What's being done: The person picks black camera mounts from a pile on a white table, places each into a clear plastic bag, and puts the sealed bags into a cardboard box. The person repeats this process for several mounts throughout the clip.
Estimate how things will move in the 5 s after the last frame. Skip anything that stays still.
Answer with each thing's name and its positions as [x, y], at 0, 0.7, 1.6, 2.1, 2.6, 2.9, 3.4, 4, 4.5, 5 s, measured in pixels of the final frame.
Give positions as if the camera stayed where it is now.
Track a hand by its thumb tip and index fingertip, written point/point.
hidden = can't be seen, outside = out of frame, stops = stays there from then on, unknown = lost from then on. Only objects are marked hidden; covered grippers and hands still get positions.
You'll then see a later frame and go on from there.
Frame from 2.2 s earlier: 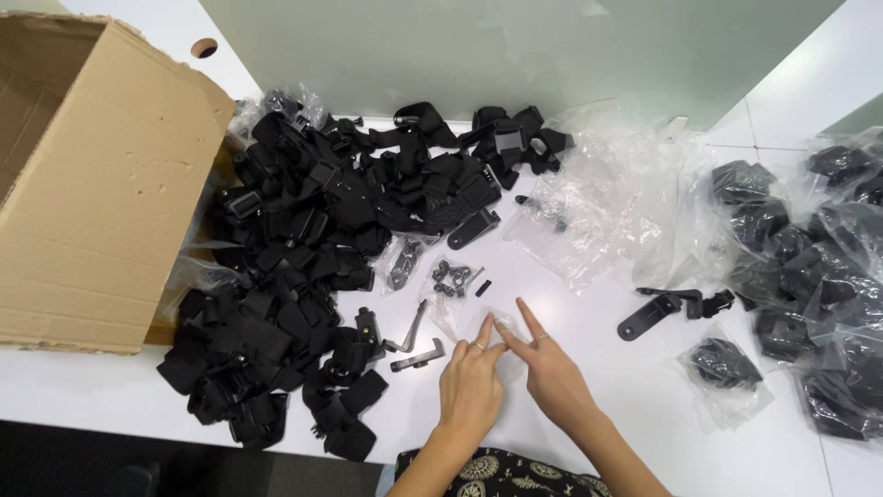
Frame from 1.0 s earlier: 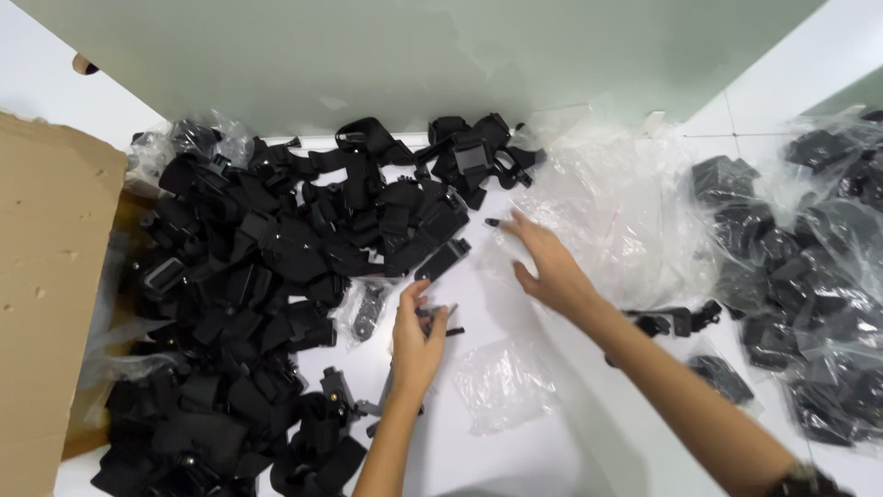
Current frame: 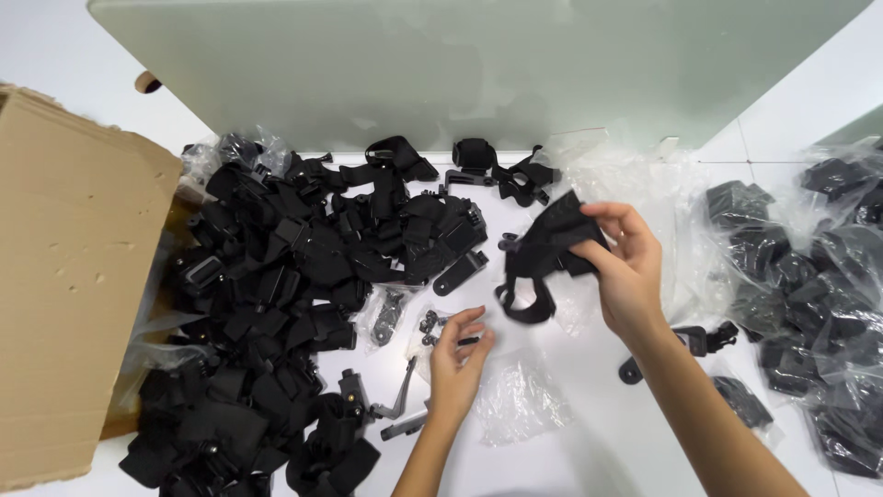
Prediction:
black head strap camera mount: [550, 248] [567, 373] [562, 433] [554, 421] [569, 420] [541, 414] [518, 395] [528, 411] [549, 406] [538, 405]
left hand: [491, 332]/[484, 311] [473, 390]/[497, 373] [553, 424]/[544, 408] [535, 394]/[520, 368] [547, 441]/[576, 406] [529, 420]/[525, 372] [470, 386]/[515, 391] [529, 408]/[532, 404] [539, 419]/[536, 397] [527, 402]/[529, 387]
right hand: [577, 242]/[585, 210] [651, 360]/[617, 326] [582, 377]/[558, 361] [570, 384]/[560, 353] [595, 374]/[573, 352] [614, 386]/[572, 362] [594, 402]/[582, 363] [565, 429]/[587, 355] [577, 414]/[604, 357] [588, 400]/[599, 389]

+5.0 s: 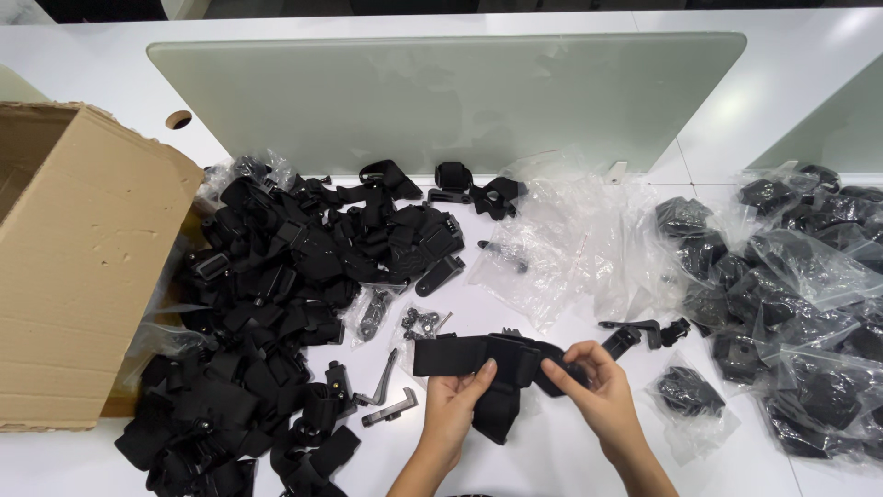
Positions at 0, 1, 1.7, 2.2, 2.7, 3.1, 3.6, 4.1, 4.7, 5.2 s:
clear plastic zip bag: [454, 361] [454, 361] [454, 361] [454, 361] [500, 376] [513, 373] [528, 369] [521, 394] [515, 413] [508, 416]
black head strap camera mount: [502, 369] [504, 375] [499, 376] [511, 384] [582, 355] [586, 361] [575, 359] [548, 393] [540, 404] [538, 406]
left hand: [491, 363]/[494, 354] [497, 371]/[502, 341] [494, 364]/[463, 320] [494, 408]/[521, 379] [498, 442]/[496, 344] [534, 426]/[505, 327] [545, 412]/[514, 327] [542, 437]/[523, 354] [553, 446]/[522, 355] [552, 448]/[529, 365]
right hand: [550, 368]/[560, 359] [516, 376]/[537, 325] [547, 349]/[510, 340] [550, 342]/[494, 373] [605, 339]/[580, 341] [606, 352]/[590, 350] [589, 359]/[589, 352] [542, 394]/[549, 378] [535, 397]/[534, 394] [539, 393]/[536, 389]

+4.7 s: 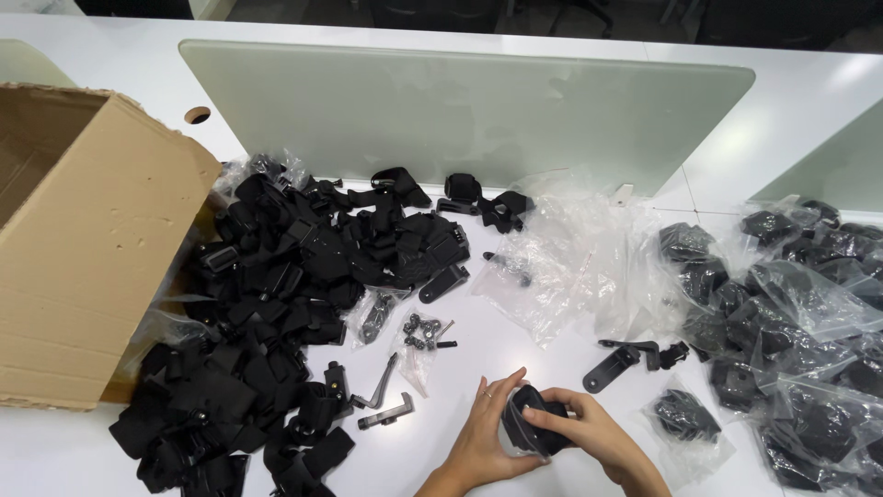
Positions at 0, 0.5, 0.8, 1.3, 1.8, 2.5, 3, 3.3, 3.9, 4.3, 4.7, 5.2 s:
clear plastic zip bag: [513, 422] [511, 425] [511, 424] [525, 385] [523, 377] [466, 380] [467, 391] [459, 404] [447, 405] [457, 411] [447, 411] [445, 415]
black head strap camera mount: [534, 421] [532, 423] [530, 420] [541, 395] [509, 398] [482, 392] [482, 408] [475, 418] [460, 399] [465, 411] [454, 408] [452, 409]
left hand: [545, 464]/[520, 370] [544, 466]/[526, 381] [543, 463]/[518, 377] [520, 418]/[513, 382] [501, 395]/[496, 386] [473, 414]/[463, 390] [458, 401]/[459, 397] [469, 408]/[460, 395] [431, 377]/[442, 374] [435, 401]/[434, 401] [426, 395]/[427, 393] [427, 402]/[428, 397]
right hand: [530, 413]/[528, 411] [534, 409]/[530, 406] [539, 402]/[530, 400] [531, 391]/[538, 379] [528, 405]/[517, 374] [480, 399]/[487, 379] [488, 412]/[502, 391] [473, 423]/[500, 394] [469, 415]/[478, 406] [491, 412]/[486, 392] [494, 417]/[467, 387] [482, 411]/[462, 390]

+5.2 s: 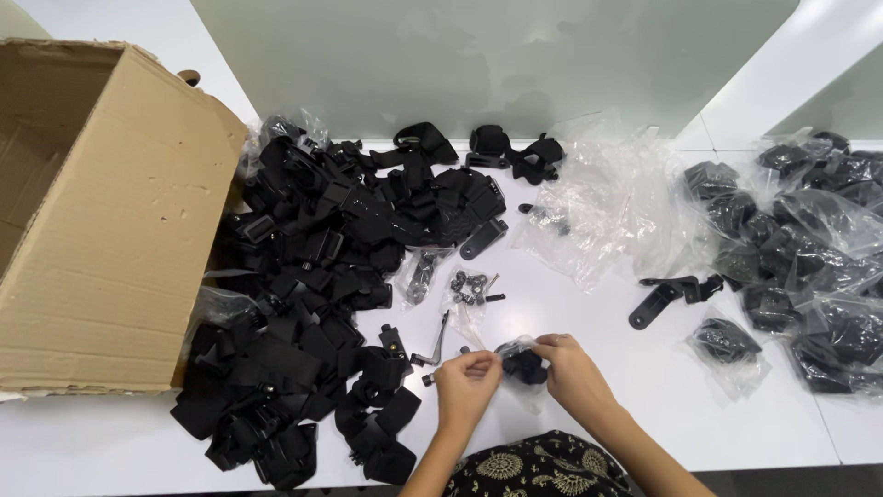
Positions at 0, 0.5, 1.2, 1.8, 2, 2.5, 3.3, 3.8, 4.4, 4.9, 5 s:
clear plastic zip bag: [521, 369] [514, 361] [500, 360] [493, 370] [490, 365] [501, 304] [508, 331] [512, 334] [526, 326] stops
black head strap camera mount: [523, 363] [517, 367] [500, 360] [493, 369] [488, 363] [498, 303] [508, 335] [510, 337] [521, 325] stops
left hand: [499, 359]/[498, 354] [499, 362]/[493, 365] [468, 355]/[469, 348] [465, 354]/[460, 364] [466, 343]/[449, 352] [479, 314]/[474, 304] [475, 316]/[483, 309] [476, 316]/[475, 305] [496, 334]/[489, 314] [493, 324]/[477, 314] [493, 331]/[479, 320]
right hand: [552, 363]/[529, 345] [524, 369]/[525, 363] [533, 364]/[518, 355] [542, 372]/[513, 372] [536, 359]/[518, 362] [544, 307]/[541, 300] [546, 333]/[546, 324] [549, 339]/[547, 332] [570, 327]/[570, 317] [579, 326]/[592, 304] [577, 329]/[585, 311]

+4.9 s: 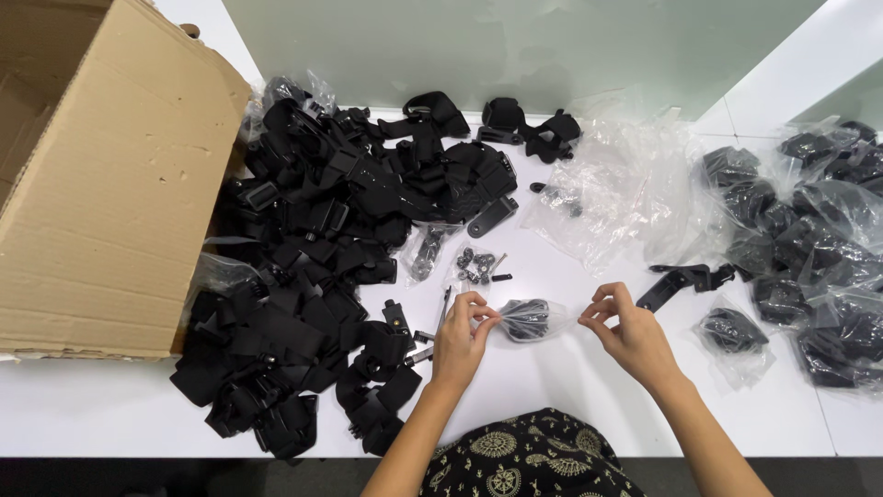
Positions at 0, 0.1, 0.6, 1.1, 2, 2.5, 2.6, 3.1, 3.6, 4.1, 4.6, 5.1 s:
clear plastic zip bag: [533, 320] [531, 319] [506, 311] [506, 311] [506, 311] [506, 311] [506, 311] [506, 311] [506, 311] [506, 311] [509, 346] [499, 341]
black head strap camera mount: [526, 320] [523, 320] [514, 321] [514, 321] [514, 321] [514, 321] [514, 321] [514, 321] [514, 321] [514, 321] [516, 341] [500, 342]
black-handled thumb screw: [502, 277] [502, 277] [502, 277] [502, 277] [498, 270] [514, 263] [514, 263] [513, 268] [537, 297] [548, 314] [530, 238] [546, 314]
small clear bag of black hardware: [475, 271] [475, 271] [475, 271] [475, 271] [464, 263] [451, 265] [448, 263] [421, 264] stops
left hand: [499, 315]/[483, 304] [497, 322]/[484, 310] [451, 314]/[444, 293] [433, 286]/[423, 272] [461, 285]/[446, 280] [413, 269]/[412, 274] [409, 264]/[409, 268] [415, 278]/[411, 269] [441, 306]/[433, 290] [463, 306]/[455, 299] [491, 357]/[491, 341] [494, 321]/[486, 321]
right hand: [586, 321]/[600, 299] [584, 323]/[592, 306] [531, 284]/[528, 269] [473, 268]/[481, 263] [495, 277]/[494, 263] [532, 252]/[511, 252] [528, 252]/[508, 254] [509, 272]/[510, 268] [540, 316]/[533, 310] [558, 324]/[551, 317] [529, 266]/[526, 240] [550, 331]/[552, 313]

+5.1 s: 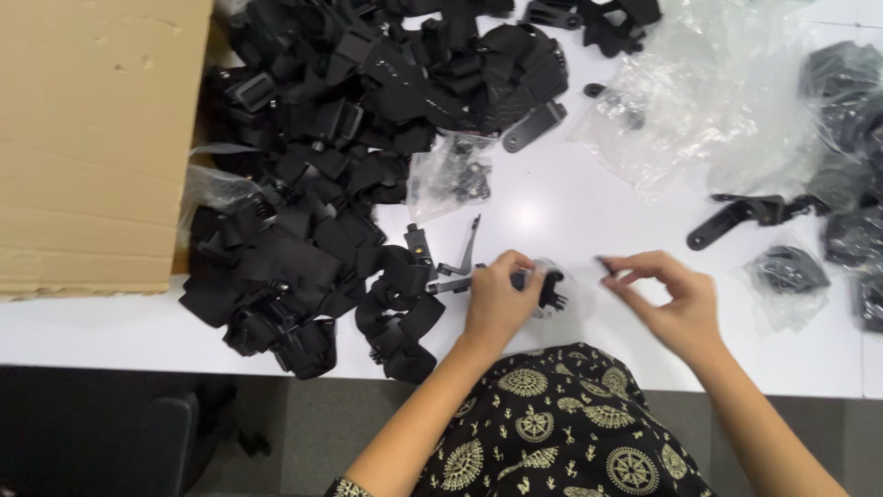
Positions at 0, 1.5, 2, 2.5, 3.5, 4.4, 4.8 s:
black head strap camera mount: [542, 289] [553, 286] [552, 287] [550, 286] [552, 291] [559, 292] [560, 293]
left hand: [543, 268]/[531, 266] [510, 288]/[513, 277] [516, 286]/[518, 269] [522, 289]/[518, 285] [529, 292]/[525, 285] [556, 300]/[550, 294] [553, 297]/[548, 296]
right hand: [609, 286]/[615, 266] [619, 300]/[624, 274] [613, 295]/[615, 290] [605, 292]/[604, 287] [593, 302]/[590, 292] [578, 299]/[580, 293] [575, 304]/[573, 291]

